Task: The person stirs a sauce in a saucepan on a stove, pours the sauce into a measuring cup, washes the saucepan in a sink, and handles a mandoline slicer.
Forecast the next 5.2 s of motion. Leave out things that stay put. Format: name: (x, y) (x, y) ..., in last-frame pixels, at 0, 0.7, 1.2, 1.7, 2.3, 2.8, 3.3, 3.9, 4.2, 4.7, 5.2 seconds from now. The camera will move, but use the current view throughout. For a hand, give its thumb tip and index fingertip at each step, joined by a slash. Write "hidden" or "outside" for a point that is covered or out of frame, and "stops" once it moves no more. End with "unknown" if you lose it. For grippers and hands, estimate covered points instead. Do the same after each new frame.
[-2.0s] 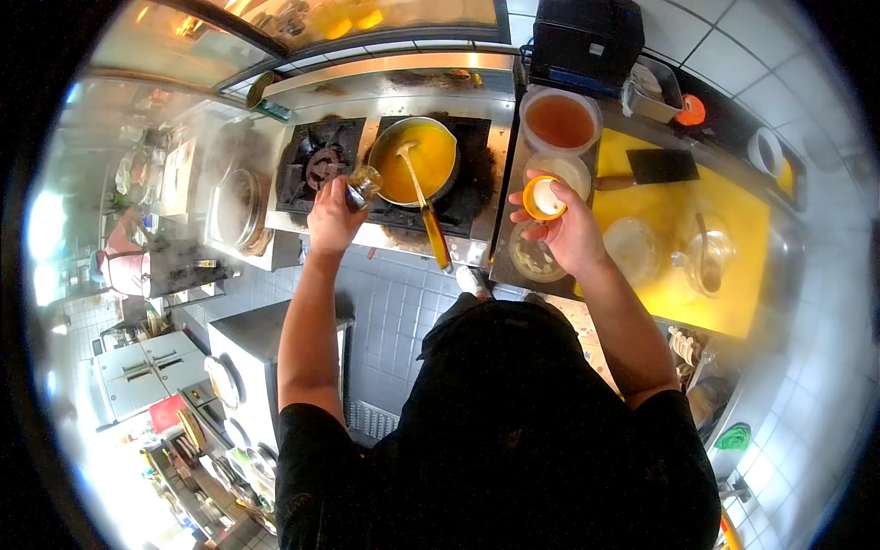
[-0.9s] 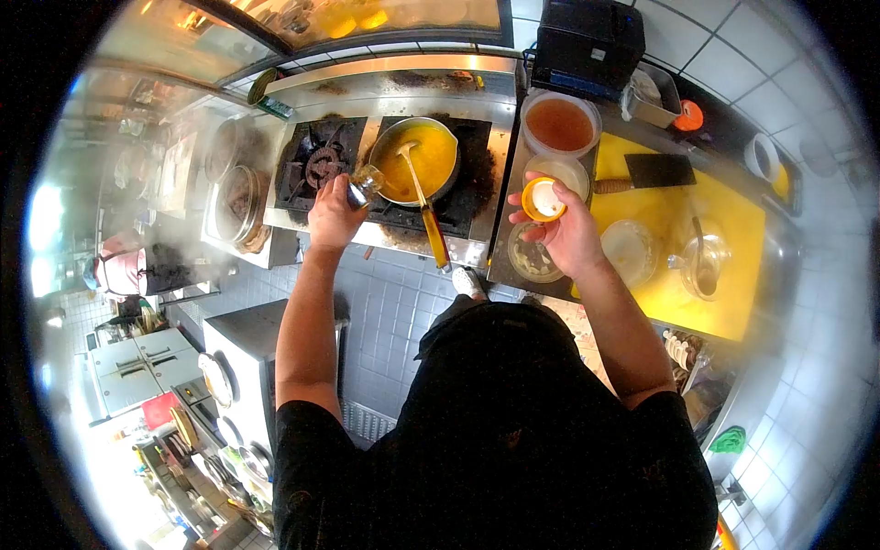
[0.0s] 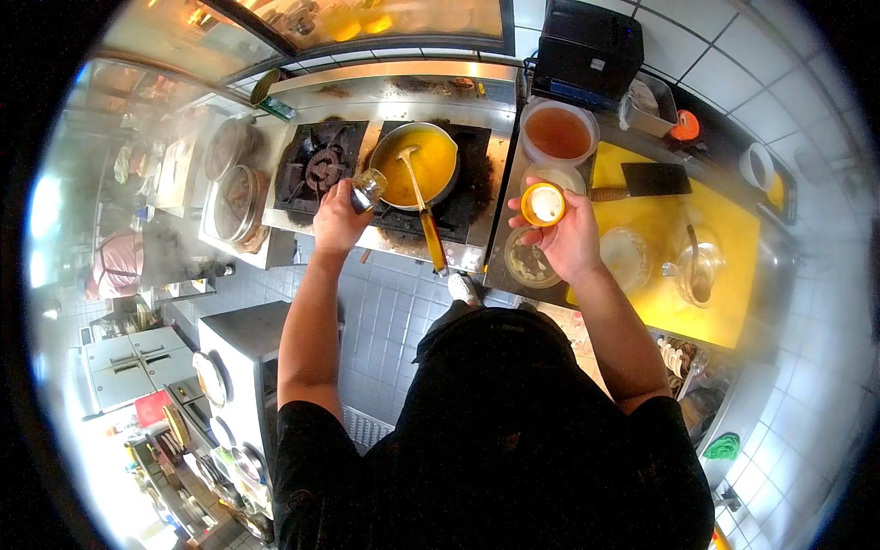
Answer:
glass jar with yellow label: (367, 191) (362, 186) (435, 198) (525, 288) (655, 245) (740, 147) (701, 108) stops
yellow jar lid: (543, 203) (539, 203) (483, 166) (575, 263) (689, 240) (758, 138) (705, 95) stops
steel saucepan with red handle: (414, 166) (414, 166) (414, 166) (414, 166) (414, 166) (414, 166) (414, 166) (414, 166) (413, 167) (423, 165) (536, 205)
metal ladle with yellow handle: (421, 205) (421, 205) (421, 205) (421, 205) (421, 205) (421, 205) (421, 205) (378, 212) (349, 187) (350, 200) (485, 236)
left hand: (367, 209)/(352, 183) (368, 203)/(352, 181) (458, 217)/(433, 190) (530, 312)/(567, 246) (663, 277)/(671, 214) (521, 252)/(491, 191) (402, 299)/(385, 264) (381, 230)/(380, 225) (332, 184)/(341, 182) (326, 193)/(337, 194) (453, 229)/(469, 232)
right hand: (569, 189)/(527, 180) (564, 189)/(525, 179) (481, 182)/(479, 150) (572, 296)/(553, 242) (673, 255)/(694, 210) (747, 140)/(767, 126) (694, 97)/(708, 85) (443, 247)/(450, 239) (427, 246)/(425, 244) (418, 247)/(427, 248) (501, 322)/(511, 321)

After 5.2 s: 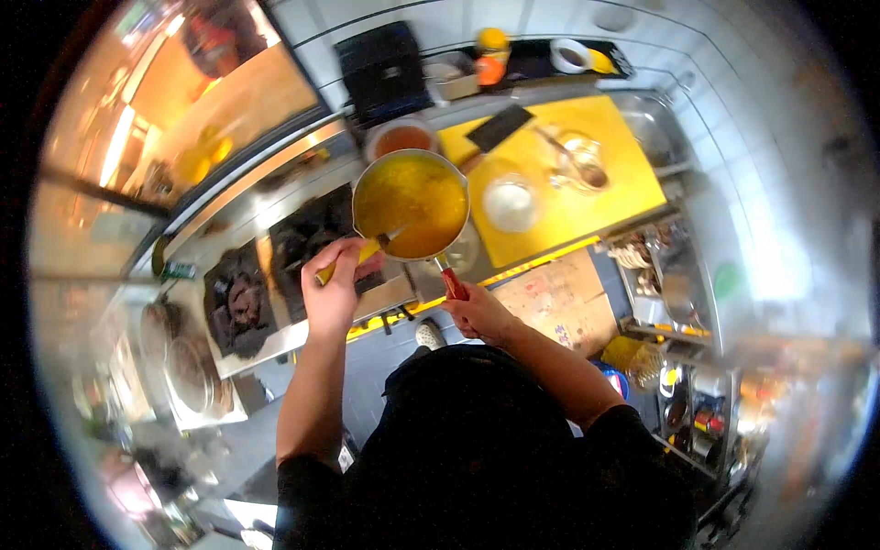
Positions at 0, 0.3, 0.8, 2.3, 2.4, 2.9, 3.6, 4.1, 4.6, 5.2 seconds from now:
steel saucepan with red handle: (411, 205) (573, 205) (659, 249) (666, 218) (670, 214) (671, 213) (654, 164) (648, 149) (636, 136) (612, 140)
metal ladle with yellow handle: (378, 242) (543, 214) (650, 243) (686, 225) (688, 234) (685, 226) (653, 196) (637, 173) (626, 171) (626, 191)
left hand: (348, 246)/(362, 243) (519, 198)/(525, 199) (648, 221)/(647, 226) (657, 248)/(666, 241) (655, 267)/(665, 259) (653, 245)/(665, 241) (650, 232)/(655, 218) (632, 222)/(639, 202) (625, 217)/(630, 203) (630, 234)/(634, 216)
right hand: (445, 307)/(452, 302) (575, 309)/(579, 308) (645, 328)/(647, 331) (650, 286)/(651, 291) (651, 280)/(652, 285) (655, 278)/(655, 282) (637, 231)/(638, 235) (640, 219)/(645, 225) (663, 212)/(668, 209) (664, 208)/(669, 201)

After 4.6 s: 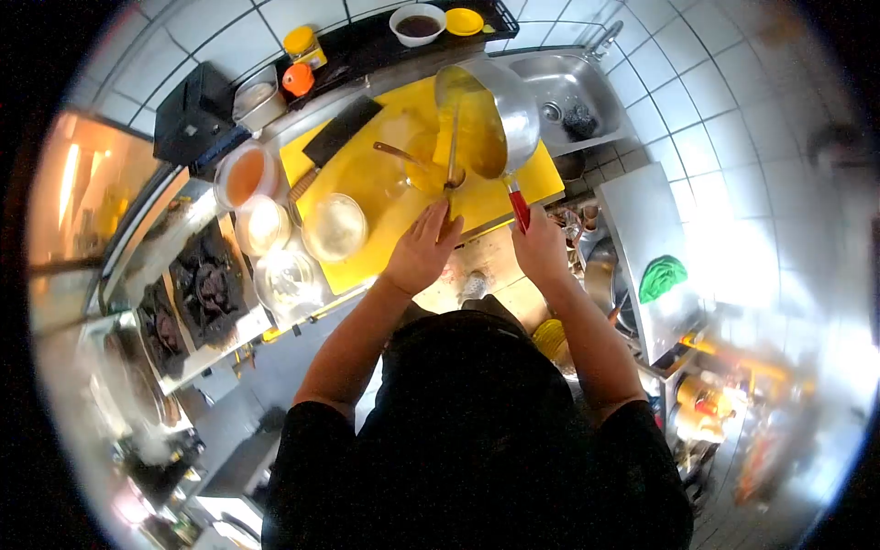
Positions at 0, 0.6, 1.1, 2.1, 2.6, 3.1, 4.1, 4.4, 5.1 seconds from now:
steel saucepan with red handle: (485, 120) (451, 131) (468, 119) (471, 119) (470, 119) (477, 115) (473, 106) (474, 104) (459, 116)
metal ladle with yellow handle: (450, 179) (435, 213) (436, 209) (408, 167) (430, 187) (438, 181) (465, 185) (439, 197) (442, 202)
left hand: (452, 240)/(457, 222) (449, 267)/(449, 246) (440, 285)/(444, 251) (399, 197)/(384, 186) (436, 225)/(431, 222) (441, 220)/(433, 212) (449, 231)/(441, 214) (422, 237)/(414, 222) (440, 243)/(431, 230)
right hand: (519, 225)/(530, 218) (529, 215)/(538, 204) (522, 214)/(532, 210) (531, 215)/(540, 210) (522, 216)/(531, 208) (529, 214)/(537, 207) (536, 198)/(543, 189) (543, 190)/(549, 179) (531, 199)/(538, 189)

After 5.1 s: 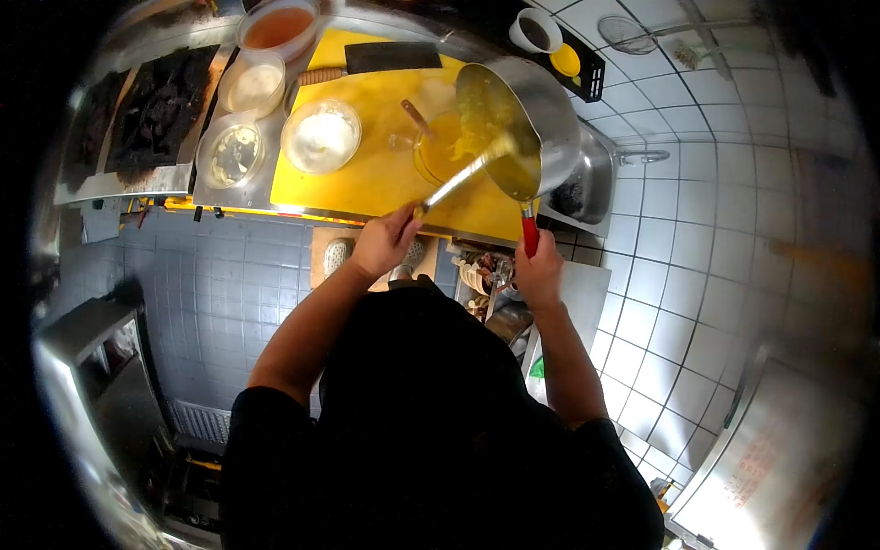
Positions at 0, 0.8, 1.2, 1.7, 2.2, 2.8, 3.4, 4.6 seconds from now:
steel saucepan with red handle: (517, 128) (523, 131) (517, 132) (524, 130) (527, 135) (531, 131) (524, 137) (548, 127)
metal ladle with yellow handle: (445, 187) (438, 166) (440, 178) (412, 186) (417, 184) (455, 181) (454, 182) (486, 169)
left hand: (417, 222)/(415, 204) (415, 203)/(411, 185) (410, 213)/(408, 194) (380, 218)/(377, 196) (381, 216)/(379, 194) (418, 225)/(414, 200) (427, 221)/(422, 199) (477, 207)/(484, 219)
right hand: (522, 239)/(532, 234) (511, 242)/(522, 239) (514, 240)/(527, 237) (519, 235)/(530, 231) (522, 240)/(533, 234) (519, 237)/(529, 236) (508, 240)/(516, 242) (503, 235)/(508, 239)

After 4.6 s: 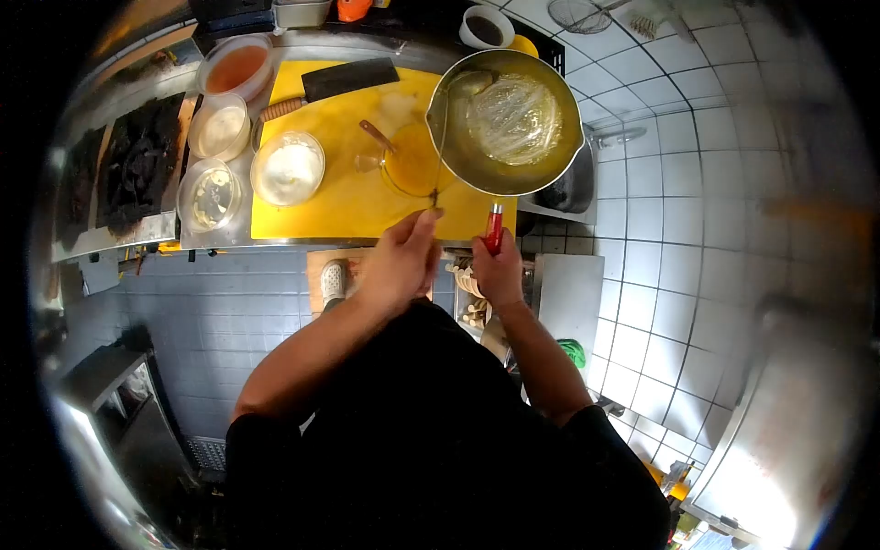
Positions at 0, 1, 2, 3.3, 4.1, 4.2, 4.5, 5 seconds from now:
steel saucepan with red handle: (505, 124) (480, 130) (471, 123) (571, 158) (550, 151) stops
metal ladle with yellow handle: (439, 179) (414, 168) (394, 198) (568, 197) (542, 152) stops
glass measuring cup with a spoon in it: (417, 159) (417, 159) (417, 159) (417, 159) (408, 178) (411, 181) (414, 190) (421, 190)
left hand: (433, 218)/(445, 228) (370, 211)/(374, 188) (365, 239)/(362, 215) (572, 211)/(562, 208) (380, 204)/(373, 196) (387, 209)/(379, 207) (410, 227)/(400, 229) (424, 221)/(413, 222)
right hand: (475, 240)/(481, 242) (501, 237)/(509, 233) (494, 235)/(505, 232) (552, 222)/(552, 225) (544, 193)/(553, 188) (553, 190)/(564, 186) (605, 149)/(613, 155) (601, 156)/(613, 155)

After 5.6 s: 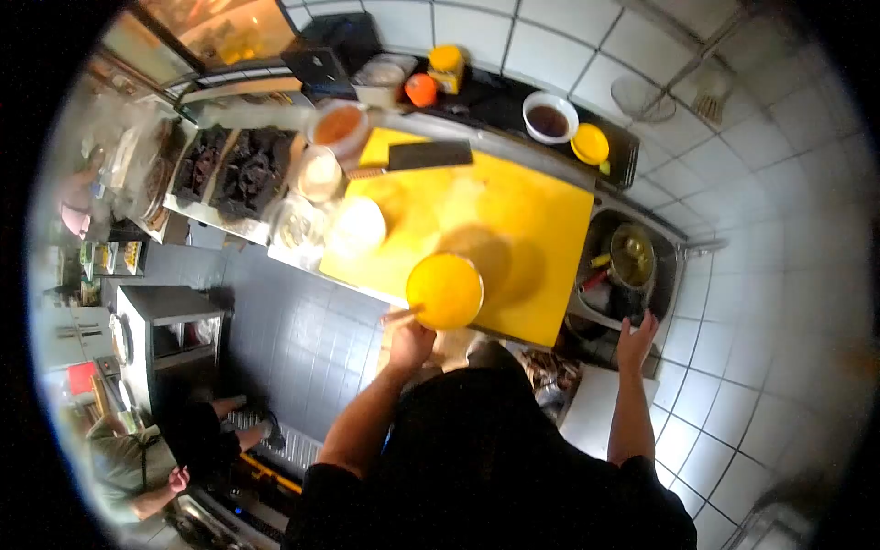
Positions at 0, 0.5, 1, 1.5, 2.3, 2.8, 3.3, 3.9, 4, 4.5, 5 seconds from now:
glass measuring cup with a spoon in it: (444, 290) (315, 342) (217, 350) (161, 317) (121, 269) (119, 243) (112, 208) (114, 179) (117, 176) (119, 171) hidden
white paper order slip: hidden hidden hidden hidden (135, 237) (120, 247) (110, 224) (127, 173) (128, 172) (127, 172) hidden
left hand: (427, 326)/(426, 328) (315, 379)/(315, 377) (230, 375)/(233, 377) (171, 338)/(176, 343) (125, 286)/(128, 288) (120, 259)/(123, 261) (114, 222)/(116, 223) (113, 192)/(115, 194) (116, 189)/(117, 191) (120, 185)/(121, 186) (128, 218)/(129, 213)
right hand: (627, 318)/(649, 308) (445, 277)/(467, 249) (321, 31)/(346, 20) outside (130, 232)/(132, 228) (116, 246)/(119, 243) (107, 222)/(109, 220) (125, 175)/(127, 172) (124, 174)/(128, 170) (99, 212)/(103, 212) (108, 228)/(115, 223)

